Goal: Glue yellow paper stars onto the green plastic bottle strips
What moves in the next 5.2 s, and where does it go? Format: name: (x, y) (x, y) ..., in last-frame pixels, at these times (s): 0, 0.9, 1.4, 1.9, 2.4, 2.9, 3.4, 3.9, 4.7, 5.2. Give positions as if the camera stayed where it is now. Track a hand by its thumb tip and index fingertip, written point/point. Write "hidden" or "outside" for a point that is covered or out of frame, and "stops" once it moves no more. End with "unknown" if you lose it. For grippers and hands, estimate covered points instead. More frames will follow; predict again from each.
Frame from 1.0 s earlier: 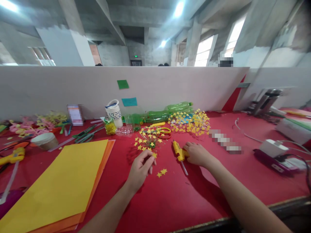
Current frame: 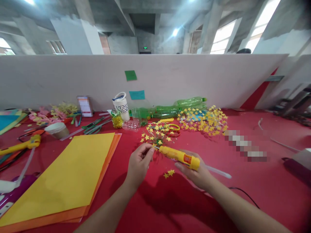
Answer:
yellow hot glue gun: (182, 158) (181, 157) (181, 158) (181, 158) (188, 150) stops
yellow paper star: (155, 147) (155, 147) (155, 147) (155, 148) (163, 155) (163, 157) (167, 154) (165, 154) (163, 151) (163, 150)
left hand: (154, 149)/(154, 152) (154, 149)/(155, 153) (154, 149)/(154, 153) (154, 150)/(155, 151) (161, 156)/(161, 160) (161, 159)/(161, 164) (164, 159)/(165, 162) (162, 152)/(162, 157) stops
right hand: (176, 164)/(175, 160) (176, 163)/(176, 165) (176, 164)/(177, 166) (174, 163)/(178, 168) (197, 155)/(190, 149) (172, 159)/(167, 158) (172, 153)/(172, 155) (169, 154)/(168, 155) (167, 152)/(166, 153) (168, 151)/(167, 152)

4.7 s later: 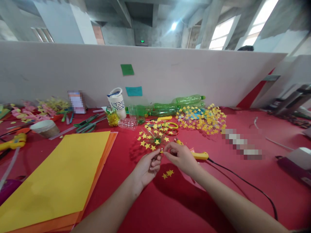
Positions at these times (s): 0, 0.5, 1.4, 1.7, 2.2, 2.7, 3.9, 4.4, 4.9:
yellow paper star: (162, 151) (161, 151) (161, 150) (160, 150) (159, 149) (158, 150) (157, 152) (157, 152) (154, 153)
left hand: (159, 151)/(158, 154) (159, 152)/(159, 155) (158, 152)/(158, 155) (158, 152)/(158, 154) (158, 152)/(158, 154) (156, 152)/(156, 155) (154, 155)/(154, 152) (152, 152)/(151, 146) (157, 150)/(152, 143)
right hand: (166, 153)/(165, 154) (166, 152)/(166, 152) (167, 153)/(165, 151) (166, 157)/(161, 151) (165, 159)/(160, 151) (169, 154)/(165, 148) (174, 155)/(172, 154) (175, 142)/(172, 135) (172, 143)/(171, 135)

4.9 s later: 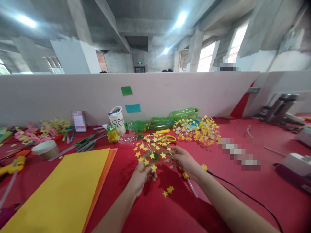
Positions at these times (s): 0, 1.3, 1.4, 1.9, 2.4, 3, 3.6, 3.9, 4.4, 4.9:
green bottle-strip flower with yellow stars: (152, 151) (150, 155) (150, 155) (147, 156) (147, 154) (145, 154) (148, 153) (154, 145) (151, 148) (151, 148)
left hand: (156, 165)/(151, 159) (160, 165)/(156, 160) (161, 166)/(158, 161) (158, 167)/(154, 163) (157, 165)/(155, 163) (153, 165)/(149, 158) (152, 164)/(149, 156) (147, 162)/(143, 150) (141, 162)/(140, 154) (139, 161)/(137, 154)
right hand: (170, 157)/(169, 149) (163, 165)/(166, 173) (163, 166)/(166, 173) (162, 166)/(161, 165) (163, 169)/(160, 165) (174, 154)/(172, 150) (169, 154)/(168, 152) (168, 157)/(166, 155) (166, 162)/(162, 158) (169, 160)/(164, 151)

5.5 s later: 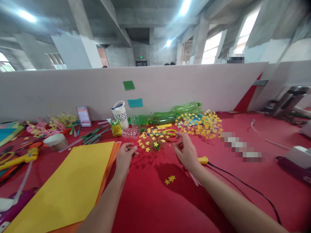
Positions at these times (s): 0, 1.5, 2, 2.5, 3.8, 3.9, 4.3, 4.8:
yellow hot glue gun: (193, 159) (193, 159) (193, 159) (193, 159) (180, 160) stops
yellow paper star: hidden (168, 172) (166, 165) (166, 164) (157, 155) stops
left hand: (137, 146)/(134, 145) (166, 171)/(167, 175) (166, 164)/(165, 173) (166, 165)/(167, 167) (156, 157)/(156, 158) (155, 157)/(156, 157) stops
right hand: (176, 145)/(175, 136) (171, 172)/(171, 174) (169, 168)/(167, 170) (169, 163)/(165, 161) (178, 166)/(181, 165) (177, 168)/(180, 168) (178, 166)/(177, 166) (177, 166)/(176, 166)

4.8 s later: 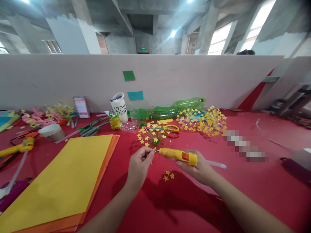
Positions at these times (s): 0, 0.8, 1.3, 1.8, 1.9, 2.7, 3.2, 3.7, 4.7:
yellow hot glue gun: (181, 155) (180, 155) (180, 156) (180, 156) (180, 156) (187, 155) stops
yellow paper star: (155, 150) (155, 150) (155, 150) (155, 150) (154, 150) (161, 156) (163, 162) (161, 150) (157, 150)
left hand: (154, 152)/(154, 155) (154, 151)/(154, 155) (154, 152)/(154, 155) (154, 152)/(154, 154) (154, 153)/(155, 153) (159, 157)/(159, 160) (162, 163)/(162, 165) (152, 153)/(151, 149) (157, 154)/(159, 151)
right hand: (178, 163)/(176, 163) (178, 164)/(177, 164) (178, 164)/(178, 164) (177, 163)/(178, 165) (176, 163)/(179, 166) (191, 153)/(187, 148) (167, 161)/(165, 163) (165, 151)/(164, 153) (161, 151)/(161, 153)

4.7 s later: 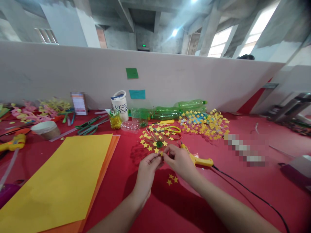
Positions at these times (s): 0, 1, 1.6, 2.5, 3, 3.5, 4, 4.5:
yellow hot glue gun: (194, 159) (194, 159) (194, 159) (194, 159) (194, 159) (194, 159) (190, 158) (189, 154)
yellow paper star: (171, 177) (171, 177) (171, 177) (171, 177) (173, 168) (171, 168) (172, 165) (169, 161)
left hand: (163, 158)/(163, 154) (162, 157)/(164, 154) (163, 158)/(164, 154) (157, 159)/(154, 157) (167, 165)/(167, 165) (172, 170)/(172, 175) (171, 166)/(169, 171) (167, 163)/(167, 167)
right hand: (166, 155)/(165, 157) (165, 156)/(165, 157) (162, 153)/(165, 156) (179, 170)/(177, 170) (177, 170)/(175, 171) (174, 169)/(174, 171) (194, 158)/(190, 155) (198, 157)/(192, 152)

